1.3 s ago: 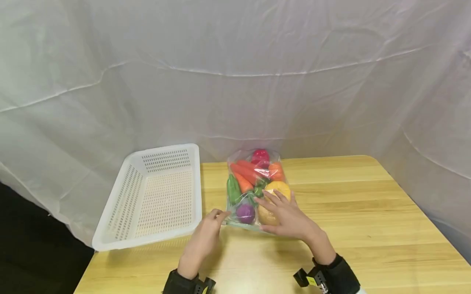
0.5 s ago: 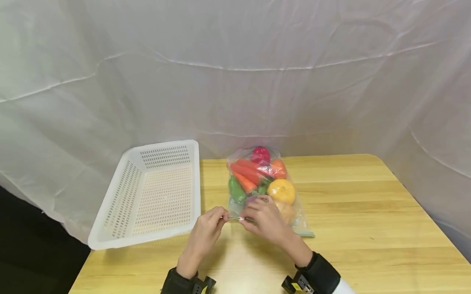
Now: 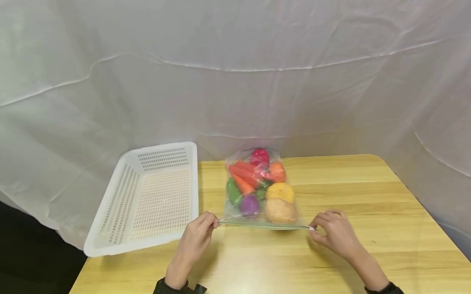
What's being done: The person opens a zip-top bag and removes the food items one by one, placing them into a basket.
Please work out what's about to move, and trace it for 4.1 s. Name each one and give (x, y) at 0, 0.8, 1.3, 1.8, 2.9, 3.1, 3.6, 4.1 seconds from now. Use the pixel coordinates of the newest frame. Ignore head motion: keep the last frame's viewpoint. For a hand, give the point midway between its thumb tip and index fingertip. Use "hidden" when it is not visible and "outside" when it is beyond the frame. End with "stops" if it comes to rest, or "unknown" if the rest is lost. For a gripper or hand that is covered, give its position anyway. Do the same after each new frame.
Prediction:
tan potato: (280, 212) (280, 212) (281, 227) (281, 234) (240, 248) (225, 237) (195, 218) (177, 213)
left hand: (211, 225) (254, 242) (280, 230) (280, 237) (241, 249) (227, 238) (199, 217) (180, 211)
right hand: (306, 231) (291, 228) (289, 224) stops

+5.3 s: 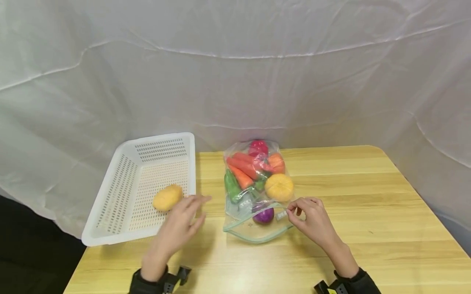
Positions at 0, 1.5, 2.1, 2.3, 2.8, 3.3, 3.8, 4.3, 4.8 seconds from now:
small round purple eggplant: (263, 213) (268, 219) (269, 236) (268, 239) (243, 227) (191, 206) (168, 208) (169, 208) (175, 211)
left hand: (207, 206) (272, 223) (273, 242) (272, 248) (247, 235) (195, 212) (172, 212) (172, 211) (177, 210)

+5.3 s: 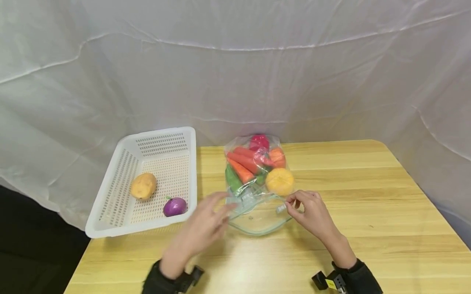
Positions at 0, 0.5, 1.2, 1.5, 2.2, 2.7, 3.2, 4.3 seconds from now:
yellow pumpkin: (280, 181) (280, 181) (277, 178) (277, 179) (275, 202) (269, 215) (267, 229) (213, 214)
left hand: (232, 213) (278, 210) (289, 183) (290, 186) (282, 204) (274, 221) (273, 238) (218, 221)

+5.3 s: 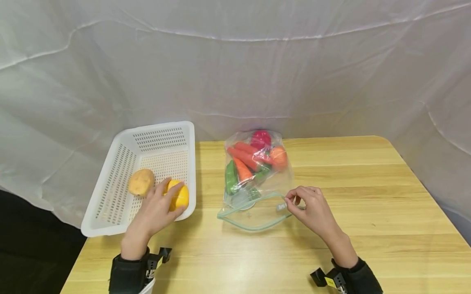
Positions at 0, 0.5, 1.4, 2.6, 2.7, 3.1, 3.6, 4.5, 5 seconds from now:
orange carrot: (243, 171) (243, 171) (243, 170) (255, 187) (256, 190) (258, 203) (261, 216) (242, 217) (212, 199)
left hand: (180, 195) (198, 195) (259, 190) (259, 203) (260, 209) (260, 218) (261, 228) (232, 225) (201, 206)

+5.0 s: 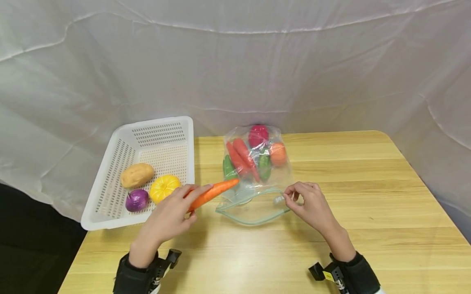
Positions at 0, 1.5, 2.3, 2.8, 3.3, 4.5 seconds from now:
orange carrot: (210, 194) (146, 175) stops
left hand: (200, 200) (149, 188) (252, 215) unknown
right hand: (284, 197) (283, 197) (280, 198) (273, 201) stops

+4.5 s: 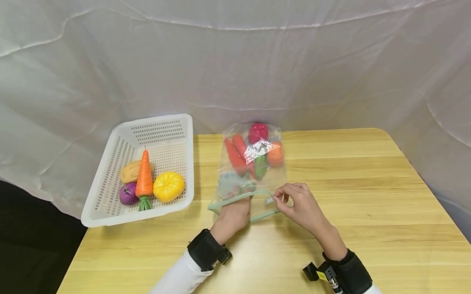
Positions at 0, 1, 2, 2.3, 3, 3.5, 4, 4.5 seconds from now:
long green pepper: hidden (245, 224) (184, 196) (174, 192) (166, 183) (169, 177) (172, 170) (180, 174)

